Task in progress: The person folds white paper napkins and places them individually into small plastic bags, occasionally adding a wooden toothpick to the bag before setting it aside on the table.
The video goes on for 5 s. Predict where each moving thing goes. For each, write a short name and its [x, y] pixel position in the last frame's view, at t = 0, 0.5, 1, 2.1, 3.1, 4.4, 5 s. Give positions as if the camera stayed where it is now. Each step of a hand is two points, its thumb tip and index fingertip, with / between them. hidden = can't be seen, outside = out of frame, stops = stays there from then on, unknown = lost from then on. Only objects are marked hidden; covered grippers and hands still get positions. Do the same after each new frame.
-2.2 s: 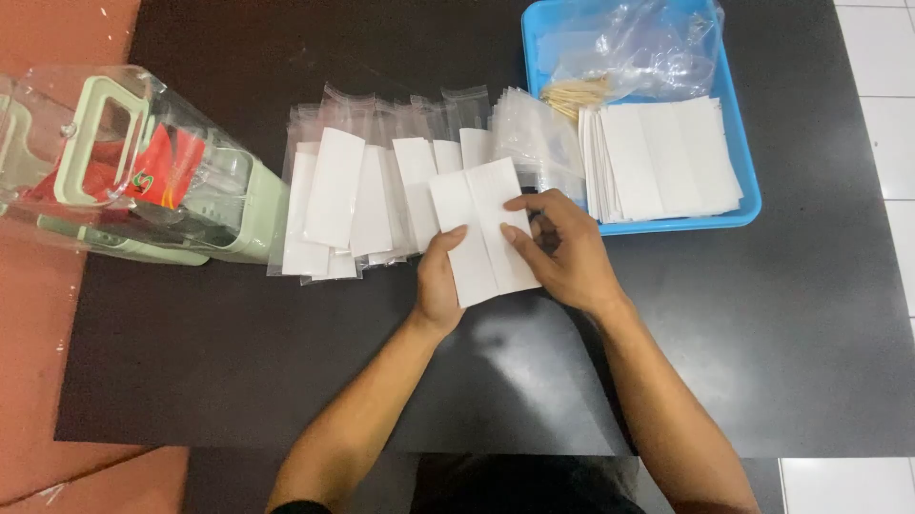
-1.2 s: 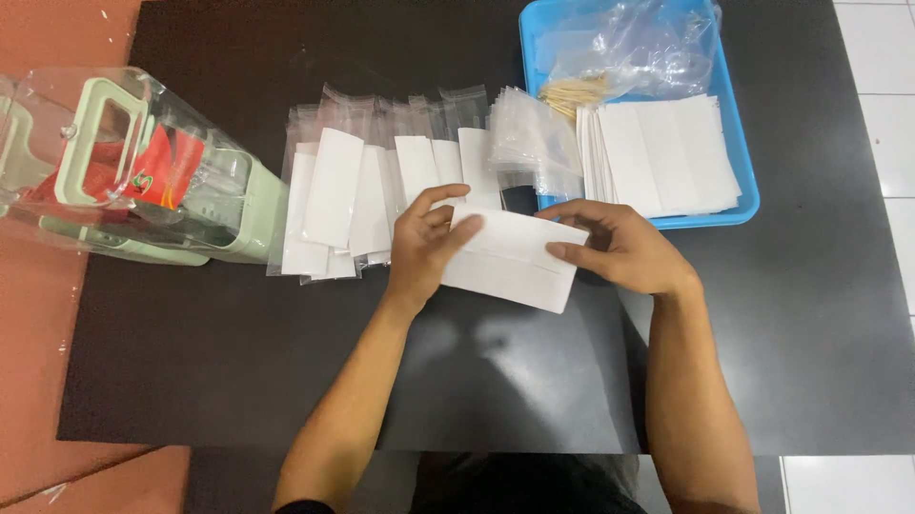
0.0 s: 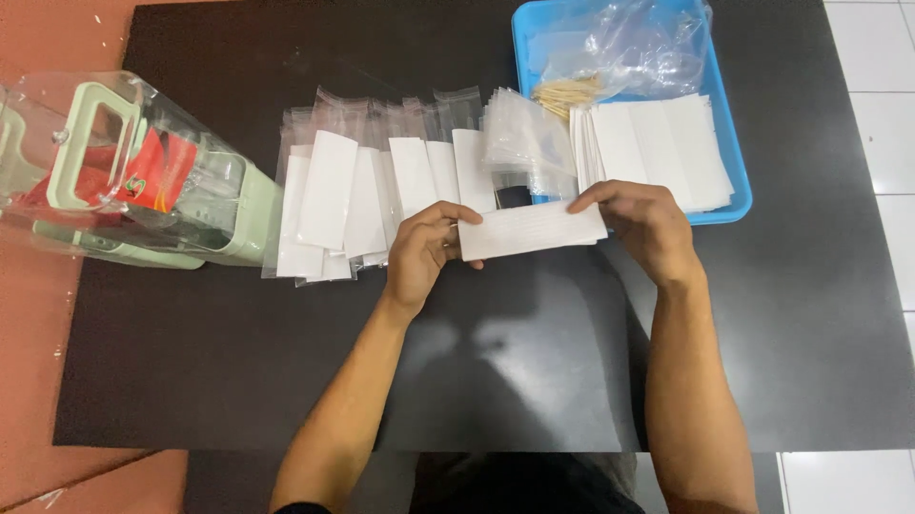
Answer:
white paper napkin: [532, 230] [524, 276] [523, 264] [478, 223] [468, 217] [478, 223] [617, 147]
small clear plastic bag: hidden hidden hidden [538, 148] [569, 142] [487, 257] [490, 265]
left hand: [447, 224]/[477, 220] [529, 282]/[527, 257] [521, 269]/[519, 273] [497, 224]/[495, 240] [480, 221]/[469, 201] [494, 223]/[489, 225] [506, 247]/[507, 244]
right hand: [614, 199]/[577, 203] [544, 253]/[534, 215] [539, 240]/[538, 231] [544, 171]/[556, 128] [594, 139]/[592, 135] [506, 243]/[513, 208] [610, 174]/[636, 147]

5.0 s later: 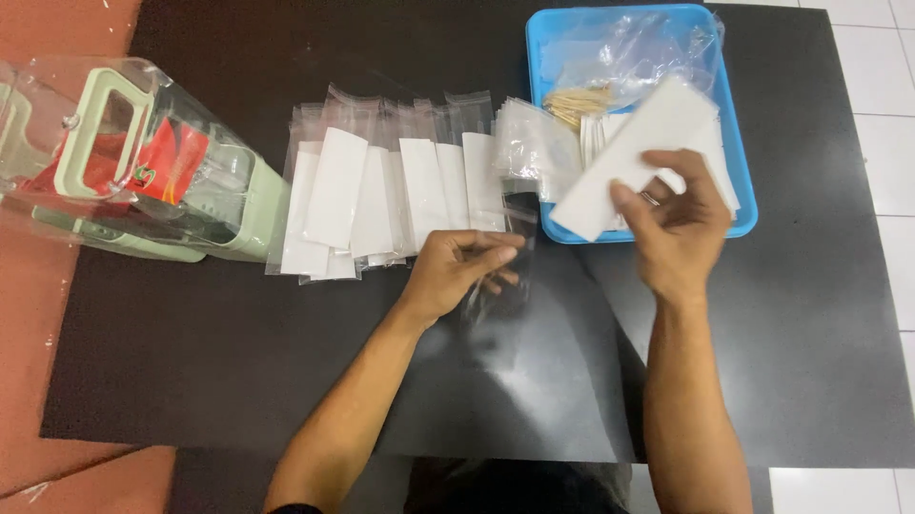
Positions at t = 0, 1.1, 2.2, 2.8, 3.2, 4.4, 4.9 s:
white paper napkin: [633, 158] [564, 187] [554, 195] [542, 187] [533, 190] [531, 258] [522, 281]
small clear plastic bag: [500, 271] [512, 281] [514, 284] [510, 282] [488, 295] [495, 302] [499, 303]
left hand: [518, 254]/[518, 251] [525, 274]/[522, 256] [532, 277]/[531, 248] [525, 261]/[520, 238] [511, 247]/[504, 228] [528, 261]/[522, 232] [531, 268]/[526, 237]
right hand: [625, 185]/[652, 160] [556, 221]/[568, 183] [546, 254]/[554, 183] [550, 247]/[551, 176] [536, 268]/[539, 181] [539, 244]/[551, 186] [535, 269]/[536, 222]

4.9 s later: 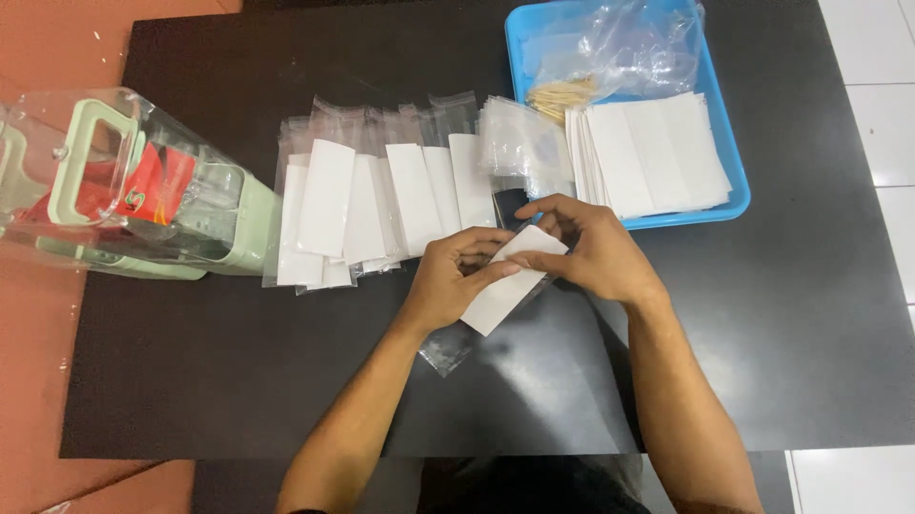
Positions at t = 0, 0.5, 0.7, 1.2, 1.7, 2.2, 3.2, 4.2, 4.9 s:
white paper napkin: [512, 280] [508, 282] [507, 286] [490, 300] [477, 284] [464, 279] [479, 276] [484, 283] [488, 285]
small clear plastic bag: [490, 303] [501, 289] [507, 286] [501, 294] [491, 277] [475, 267] [486, 268] [494, 275] [498, 276]
wooden toothpick: hidden hidden hidden hidden hidden [574, 90] [595, 172] [550, 227] [544, 235]
left hand: [519, 266]/[514, 236] [507, 254]/[511, 246] [510, 255]/[511, 250] [514, 265]/[517, 261] [483, 236]/[486, 241] [467, 225]/[471, 232] [491, 236]/[480, 230] [505, 243]/[504, 233] [508, 249]/[508, 244]
right hand: [524, 267]/[522, 221] [537, 269]/[531, 222] [537, 273]/[527, 245] [536, 293]/[524, 271] [591, 131]/[589, 100] [585, 90]/[579, 89] [604, 194]/[609, 175] [558, 226]/[555, 204] [559, 227]/[577, 214]

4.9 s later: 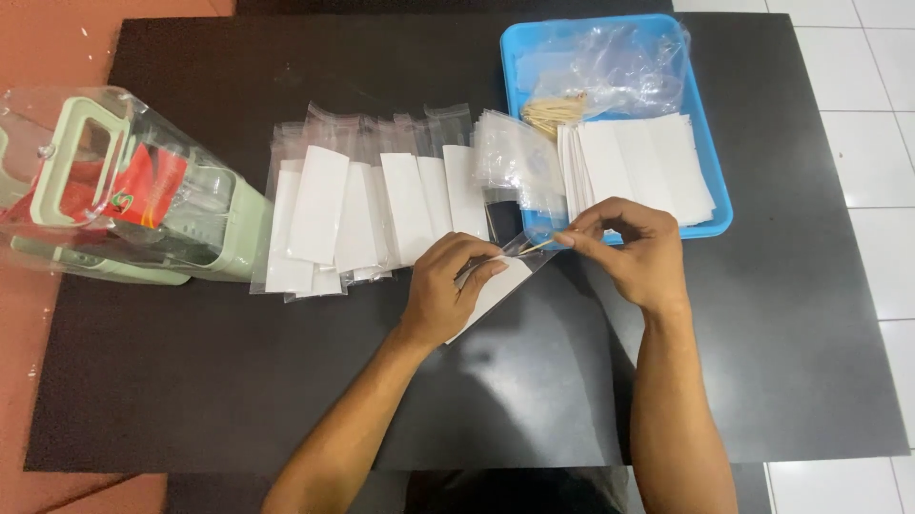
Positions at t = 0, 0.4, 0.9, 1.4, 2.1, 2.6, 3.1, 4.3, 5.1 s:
white paper napkin: [482, 296] [483, 291] [458, 282] [464, 282] [461, 283] [460, 282] [465, 279] [485, 304] [471, 310]
small clear plastic bag: [492, 287] [492, 282] [465, 269] [468, 268] [465, 270] [464, 269] [469, 267] [495, 292] [480, 299]
clear plastic utensil: hidden hidden hidden hidden hidden [550, 67] hidden [561, 238] [502, 265]
left hand: [502, 261]/[502, 255] [499, 257]/[493, 245] [448, 221]/[463, 223] [450, 223]/[466, 225] [458, 235]/[463, 225] [461, 238]/[461, 224] [467, 243]/[463, 225] [515, 273]/[515, 237] [507, 267]/[500, 235]
right hand: [553, 240]/[571, 228] [563, 229]/[564, 206] [621, 131]/[625, 130] [544, 62]/[535, 57] [544, 86]/[541, 73] [546, 64]/[541, 58] unknown

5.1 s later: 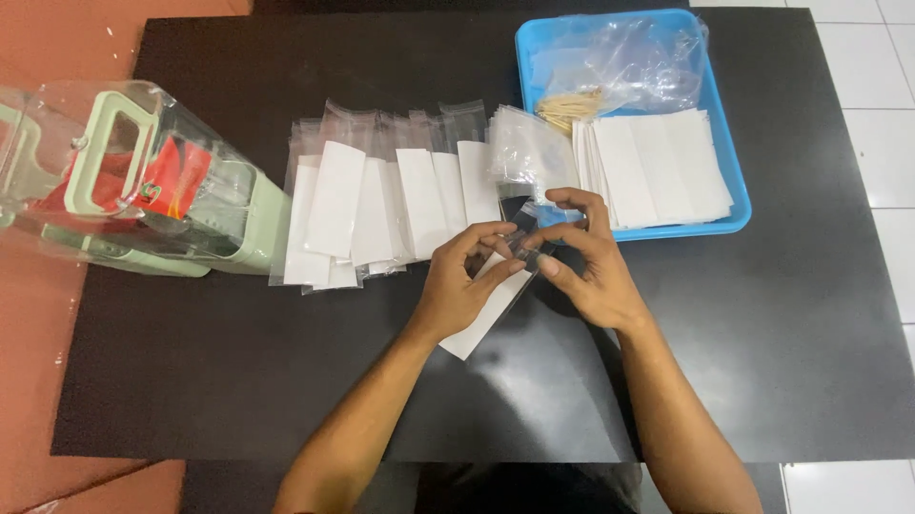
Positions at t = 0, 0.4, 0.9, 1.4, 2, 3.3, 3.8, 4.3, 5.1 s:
white paper napkin: [483, 306] [487, 290] [502, 253] [435, 225] [386, 209] stops
small clear plastic bag: [492, 294] [482, 275] [498, 236] [431, 211] [384, 195] stops
bagged white napkin: [335, 198] [335, 198] [334, 198] [323, 214] [332, 210] stops
white paper napkin: [661, 168] [661, 168] [661, 168] [661, 168] [661, 168] [702, 158] [696, 160] [674, 164] [530, 240]
left hand: [520, 262]/[513, 230] [478, 230]/[448, 198] [375, 210]/[359, 198] [367, 202]/[345, 209] [368, 202]/[355, 203] [544, 272]/[532, 261] [542, 273]/[531, 262] [510, 260]/[540, 229] [450, 235]/[482, 207]
right hand: [537, 260]/[527, 242] [500, 311]/[523, 204] [508, 283]/[514, 220] [439, 253]/[438, 193] [458, 223]/[456, 181] [629, 197]/[637, 188] [659, 179]/[658, 179] [615, 221]/[620, 214] [575, 224]/[557, 211]

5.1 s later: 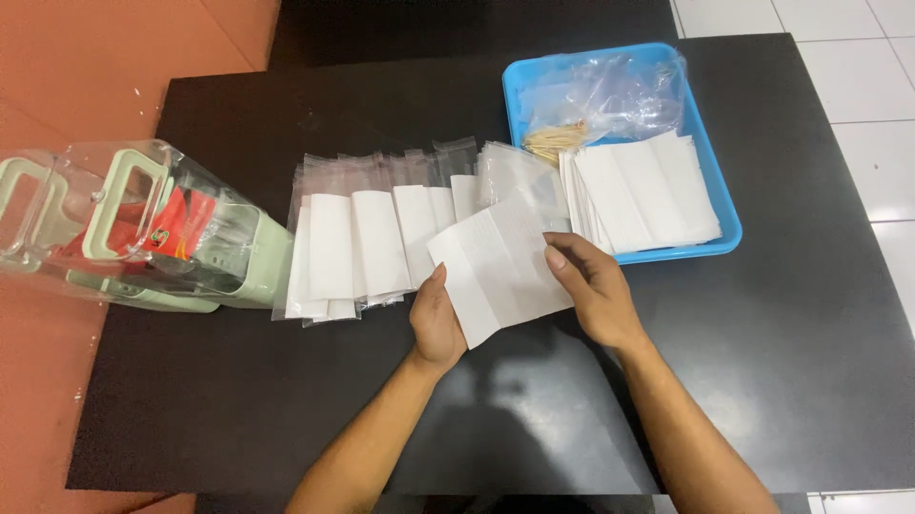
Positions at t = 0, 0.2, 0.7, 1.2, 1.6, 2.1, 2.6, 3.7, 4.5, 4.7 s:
white paper napkin: [502, 270] [490, 278] [495, 280] [524, 299] [520, 285] [533, 285] [539, 317] [488, 266] [465, 257] [472, 260]
small clear plastic bag: hidden hidden hidden hidden hidden hidden hidden [534, 190] [588, 197] [629, 205]
left hand: [438, 266]/[469, 238] [444, 267]/[481, 240] [453, 271]/[490, 238] [465, 269]/[475, 246] [478, 267]/[475, 259] [456, 270]/[487, 271] [531, 314]/[533, 314] [488, 271]/[488, 278] [471, 261]/[470, 265] [478, 267]/[468, 255]
right hand: [554, 252]/[539, 240] [540, 273]/[515, 248] [515, 287]/[508, 265] [547, 277]/[548, 221] [550, 292]/[547, 242] [585, 258]/[571, 258] [546, 299]/[542, 250] [534, 252]/[536, 223] [588, 221]/[600, 199] [617, 217]/[642, 203]

